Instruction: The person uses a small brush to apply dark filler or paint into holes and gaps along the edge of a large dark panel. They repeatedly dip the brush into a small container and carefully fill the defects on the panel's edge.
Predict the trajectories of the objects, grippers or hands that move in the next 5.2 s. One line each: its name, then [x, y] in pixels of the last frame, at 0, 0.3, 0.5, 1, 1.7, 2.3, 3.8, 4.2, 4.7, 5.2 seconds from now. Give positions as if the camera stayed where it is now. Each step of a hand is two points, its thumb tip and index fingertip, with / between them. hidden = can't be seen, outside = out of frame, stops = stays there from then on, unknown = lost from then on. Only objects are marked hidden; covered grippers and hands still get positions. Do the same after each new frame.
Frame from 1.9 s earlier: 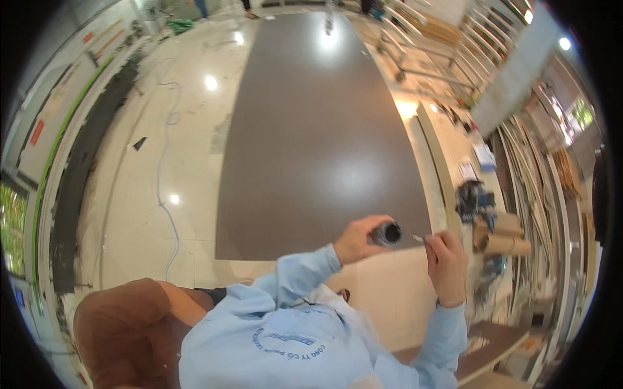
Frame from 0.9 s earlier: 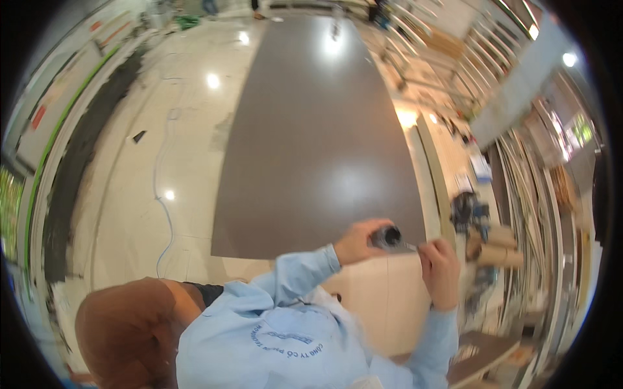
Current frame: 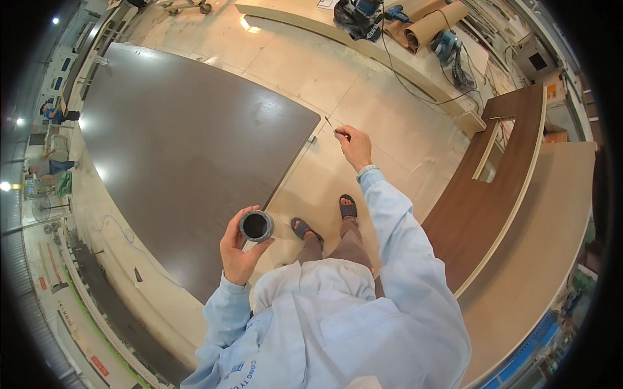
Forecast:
small jar of dark paint: [256, 226] [263, 228] [266, 229] [259, 231] [256, 234] [250, 238] [226, 237] stops
small thin brush with dark handle: [336, 131] [331, 131] [325, 139] [329, 134] [318, 159] [310, 169] [275, 232] [300, 192] [320, 152] [299, 100]
left hand: [272, 241]/[248, 207] [279, 245]/[256, 210] [280, 245]/[257, 211] [276, 246]/[252, 212] [273, 248]/[247, 215] [266, 252]/[239, 221] [243, 249]/[215, 222] [245, 248]/[216, 221] unknown
right hand: [337, 134]/[338, 131] [331, 134]/[330, 132] [327, 138]/[326, 137] [330, 137]/[329, 136] [319, 159]/[318, 157] [311, 175]/[309, 172] [280, 232]/[278, 229] [302, 194]/[302, 191] [323, 151]/[323, 148] [300, 102]/[300, 98]

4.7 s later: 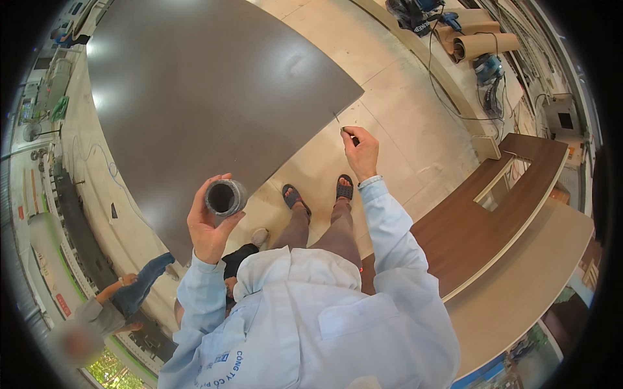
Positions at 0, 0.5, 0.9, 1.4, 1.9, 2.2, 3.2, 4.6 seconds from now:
small jar of dark paint: [225, 198] [226, 197] [216, 199] [197, 202] [194, 203] [185, 212] [212, 272] [194, 274]
small thin brush with dark handle: [344, 128] [342, 68] [280, 137] [357, 127] [372, 121] [367, 110] [326, 155] [272, 193]
right hand: [347, 129]/[348, 125] [343, 70]/[344, 66] [286, 142]/[283, 138] [352, 132]/[353, 130] [374, 116]/[372, 117] [368, 106]/[366, 107] [323, 155]/[325, 154] [278, 193]/[279, 191]

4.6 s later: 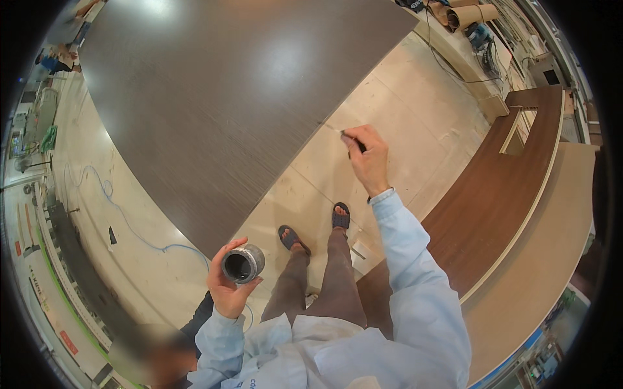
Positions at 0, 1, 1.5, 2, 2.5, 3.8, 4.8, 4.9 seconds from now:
small jar of dark paint: [242, 264] [241, 268] [240, 269] [236, 270] [227, 266] [208, 272] [197, 273] [194, 272]
small thin brush with dark handle: [343, 133] [334, 155] [329, 164] [322, 179] [311, 196] [275, 241] [289, 218] [312, 193]
left hand: [263, 281]/[231, 242] [266, 281]/[228, 248] [264, 282]/[226, 250] [260, 280]/[221, 251] [251, 276]/[210, 249] [230, 282]/[192, 254] [217, 282]/[182, 255] [212, 281]/[179, 254]
right hand: [351, 132]/[351, 129] [336, 158]/[336, 156] [337, 161]/[337, 157] [322, 185]/[323, 181] [309, 205]/[310, 201] [282, 241]/[280, 236] [289, 222]/[290, 220] [308, 201]/[310, 200]

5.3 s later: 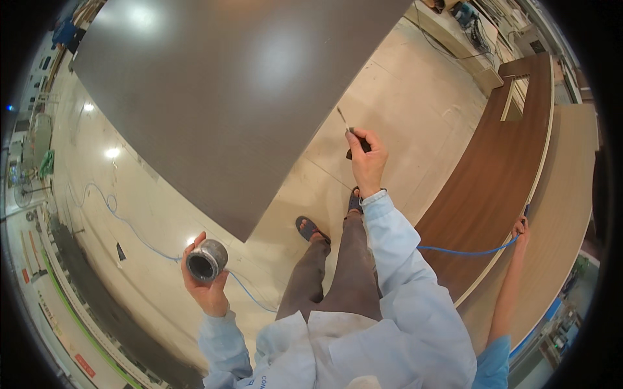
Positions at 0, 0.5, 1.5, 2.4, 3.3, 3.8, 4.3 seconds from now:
small jar of dark paint: [206, 262] [200, 264] [155, 242] [159, 192] [179, 183] [189, 156] [150, 209]
small thin brush with dark handle: [350, 129] [396, 66] [225, 242] [277, 260] [309, 287] [292, 292] [283, 312]
left hand: [226, 269]/[190, 241] [222, 271]/[182, 242] [168, 253]/[145, 222] [168, 213]/[164, 172] [181, 208]/[188, 161] [187, 178]/[197, 139] [156, 232]/[152, 188]
right hand: [346, 139]/[347, 137] [393, 67]/[394, 68] [233, 249]/[226, 244] [274, 264]/[274, 258] [302, 290]/[301, 283] [288, 294]/[288, 290] [279, 313]/[278, 309]

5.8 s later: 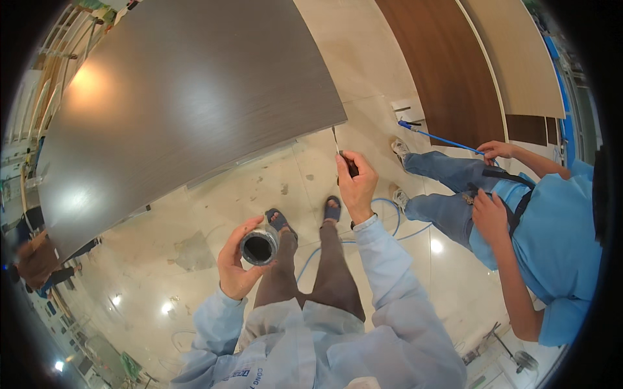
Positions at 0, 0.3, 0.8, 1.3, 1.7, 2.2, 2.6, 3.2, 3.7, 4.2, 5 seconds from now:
small jar of dark paint: [259, 246] [264, 247] [265, 249] [266, 248] [265, 246] [262, 246] [260, 246] [257, 249] [244, 253] [236, 264] [168, 285]
small thin brush with dark handle: [340, 154] [342, 141] [336, 139] [337, 137] [322, 140] [291, 153] [281, 156] [358, 141] [286, 158] [226, 149] [113, 212]
left hand: [277, 264]/[253, 223] [278, 264]/[262, 224] [278, 270]/[262, 227] [277, 268]/[263, 227] [277, 265]/[264, 226] [275, 268]/[260, 226] [273, 268]/[256, 226] [271, 267]/[254, 228] [257, 269]/[241, 234] [249, 277]/[232, 247] [177, 292]/[161, 275]
right hand: [339, 156]/[342, 155] [339, 147]/[342, 145] [336, 144]/[337, 142] [336, 142]/[337, 141] [321, 147]/[323, 145] [299, 156]/[300, 153] [289, 159]/[290, 157] [352, 144]/[354, 144] [282, 163]/[284, 160] [226, 153]/[226, 149] [117, 212]/[113, 212]

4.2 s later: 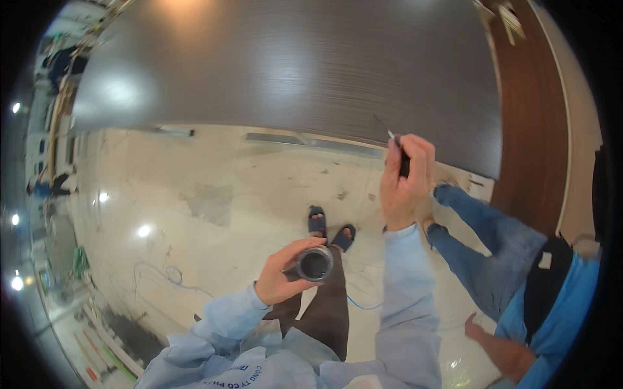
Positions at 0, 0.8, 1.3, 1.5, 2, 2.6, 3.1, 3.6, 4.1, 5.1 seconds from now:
small jar of dark paint: [311, 265] [189, 236] [157, 235] [181, 217] [252, 193] [266, 211] [260, 211] [258, 208] [257, 204] [255, 235]
small thin brush with dark handle: [395, 139] [169, 115] [141, 179] [220, 189] [269, 220] [274, 225] [277, 228] [283, 229] [283, 225] [396, 172]
left hand: [319, 285]/[319, 243] [197, 250]/[186, 220] [166, 246]/[156, 220] [188, 230]/[181, 202] [253, 209]/[253, 173] [265, 225]/[267, 194] [261, 228]/[261, 193] [260, 225]/[258, 189] [258, 221]/[256, 185] [255, 250]/[261, 218]
right hand: [390, 143]/[398, 140] [174, 119]/[169, 116] [145, 183]/[143, 178] [220, 195]/[220, 190] [275, 226]/[273, 223] [279, 233]/[278, 227] [284, 236]/[280, 230] [293, 238]/[286, 228] [286, 233]/[285, 228] [394, 177]/[396, 173]

